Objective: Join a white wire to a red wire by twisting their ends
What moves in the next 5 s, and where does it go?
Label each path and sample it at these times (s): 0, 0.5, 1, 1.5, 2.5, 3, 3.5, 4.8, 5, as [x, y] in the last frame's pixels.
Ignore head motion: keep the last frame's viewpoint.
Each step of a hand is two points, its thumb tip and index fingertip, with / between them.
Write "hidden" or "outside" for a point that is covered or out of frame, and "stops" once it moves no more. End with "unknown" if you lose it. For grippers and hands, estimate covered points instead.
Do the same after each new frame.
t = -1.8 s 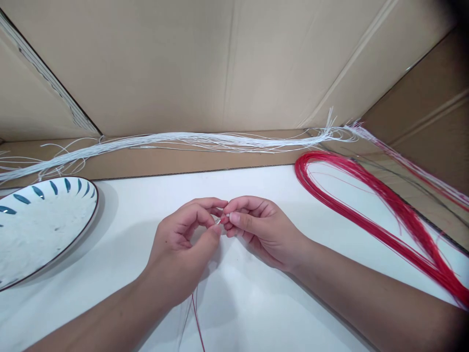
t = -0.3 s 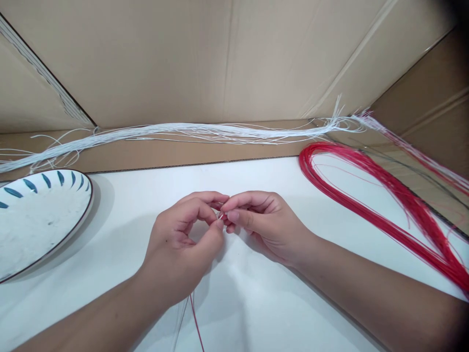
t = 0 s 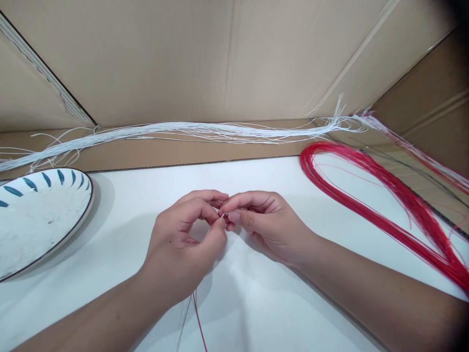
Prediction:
red and white wire pair with small beads: [193, 294] [195, 295] [195, 295] [194, 295] [212, 280] [208, 278] [202, 272] [195, 294] [195, 295]
left hand: [222, 222]/[224, 233] [223, 223]/[229, 234] [222, 222]/[228, 233] [224, 224]/[228, 235] [235, 218]/[230, 224] [224, 216]/[232, 223] [215, 201]/[218, 213] [222, 215]/[226, 232] [221, 215]/[227, 232]
right hand: [228, 215]/[226, 211] [228, 214]/[228, 211] [229, 215]/[228, 212] [228, 217]/[229, 211] [231, 213]/[238, 197] [230, 205]/[241, 195] [225, 211]/[214, 216] [232, 198]/[235, 209] [232, 201]/[236, 209]

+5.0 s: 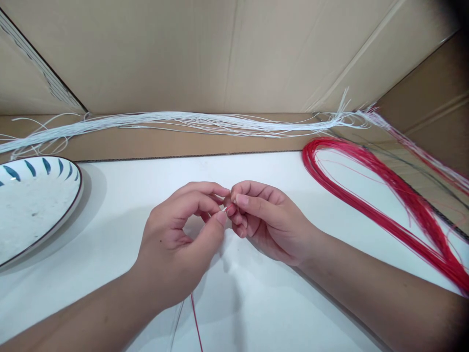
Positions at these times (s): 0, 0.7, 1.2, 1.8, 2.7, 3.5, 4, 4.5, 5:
red and white wire pair with small beads: [191, 295] [194, 294] [191, 298] [189, 298] [190, 288] [199, 281] [196, 285] [196, 287] [213, 272]
left hand: [220, 210]/[227, 228] [217, 210]/[227, 226] [219, 214]/[225, 229] [221, 214]/[225, 231] [218, 211]/[224, 228] [222, 212]/[232, 225] [222, 213]/[229, 226] [226, 214]/[233, 226] [228, 210]/[236, 219]
right hand: [233, 195]/[237, 203] [235, 196]/[235, 202] [235, 201]/[236, 204] [234, 201]/[238, 206] [227, 207]/[229, 208] [232, 202]/[235, 197] [230, 202]/[233, 193] [229, 207]/[231, 196] [232, 204]/[236, 187]

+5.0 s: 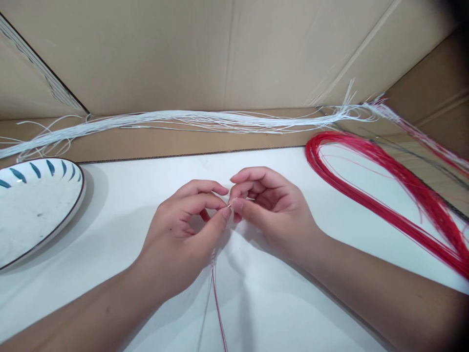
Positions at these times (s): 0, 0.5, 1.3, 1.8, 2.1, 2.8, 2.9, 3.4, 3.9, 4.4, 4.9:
red and white wire pair with small beads: [213, 271] [214, 274] [203, 260] [200, 262] [197, 270] [197, 275] [197, 275] [193, 285] [194, 288] [194, 290] [194, 285]
left hand: [228, 208]/[236, 217] [234, 209]/[231, 211] [211, 189]/[212, 202] [210, 195]/[213, 206] [215, 206]/[220, 220] [224, 207]/[226, 224] [222, 207]/[226, 224] [219, 206]/[221, 223] [218, 212]/[223, 223] [219, 213]/[228, 223] [217, 210]/[221, 222]
right hand: [231, 202]/[235, 185] [231, 203]/[237, 210] [222, 206]/[211, 207] [228, 203]/[230, 202] [237, 189]/[234, 193] [235, 191]/[233, 193] [235, 190]/[233, 193] [230, 193]/[231, 193] [233, 193]/[232, 192] [232, 193]/[231, 194] [233, 193]/[234, 191]

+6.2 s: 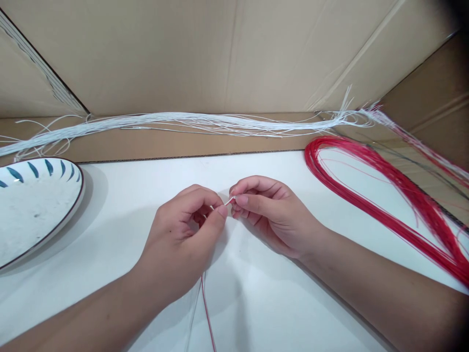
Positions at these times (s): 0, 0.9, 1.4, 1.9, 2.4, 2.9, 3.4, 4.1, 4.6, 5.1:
red and white wire pair with small beads: [202, 278] [202, 281] [198, 286] [195, 289] [196, 288] [212, 270] [213, 267] [213, 270] [213, 272] [229, 276]
left hand: [220, 208]/[225, 222] [223, 209]/[230, 222] [221, 213]/[227, 226] [223, 209]/[229, 222] [224, 208]/[228, 222] [228, 205]/[233, 219] [226, 204]/[227, 219] [228, 203]/[226, 216] [227, 206]/[227, 221] [235, 213]/[238, 220]
right hand: [234, 197]/[238, 194] [235, 199]/[240, 196] [234, 204]/[236, 189] [233, 206]/[235, 190] [230, 207]/[231, 187] [234, 201]/[237, 180] [231, 199]/[233, 190] [230, 197]/[234, 203] [228, 202]/[231, 204] [232, 203]/[238, 205]

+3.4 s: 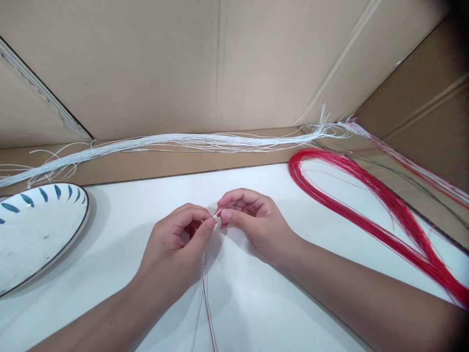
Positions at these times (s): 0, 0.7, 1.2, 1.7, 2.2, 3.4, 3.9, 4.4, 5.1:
red and white wire pair with small beads: [203, 277] [203, 279] [203, 281] [217, 284] [219, 279] [206, 273] [198, 277] [224, 285] [240, 304]
left hand: [215, 218]/[216, 232] [216, 217]/[216, 229] [216, 221]/[217, 234] [223, 227]/[226, 232] [223, 224]/[223, 240] [214, 223]/[212, 239] [208, 227]/[206, 241] [222, 222]/[229, 248] [224, 232]/[266, 245]
right hand: [218, 214]/[220, 206] [217, 213]/[221, 218] [215, 218]/[219, 218] [219, 218]/[225, 219] [224, 207]/[228, 211] [214, 214]/[214, 206] [218, 218]/[210, 225] [222, 223]/[220, 236] [230, 234]/[220, 244]

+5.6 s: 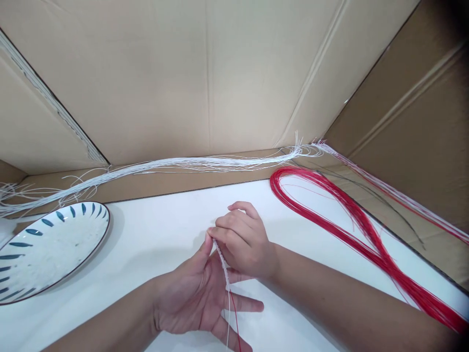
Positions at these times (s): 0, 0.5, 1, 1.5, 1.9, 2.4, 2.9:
red and white wire pair with small beads: [228, 287] [219, 272] [212, 260] [214, 257] [214, 256] [231, 251] outside
left hand: [211, 232]/[256, 252] [222, 236]/[237, 246] [222, 235]/[228, 247] [224, 234]/[226, 246] [224, 234]/[228, 245] [218, 226]/[222, 230] unknown
right hand: [219, 240]/[208, 241] [231, 200]/[227, 204] [216, 211]/[206, 224] [216, 209]/[207, 222] [214, 211]/[204, 222] [223, 200]/[221, 217] [322, 276]/[297, 262]

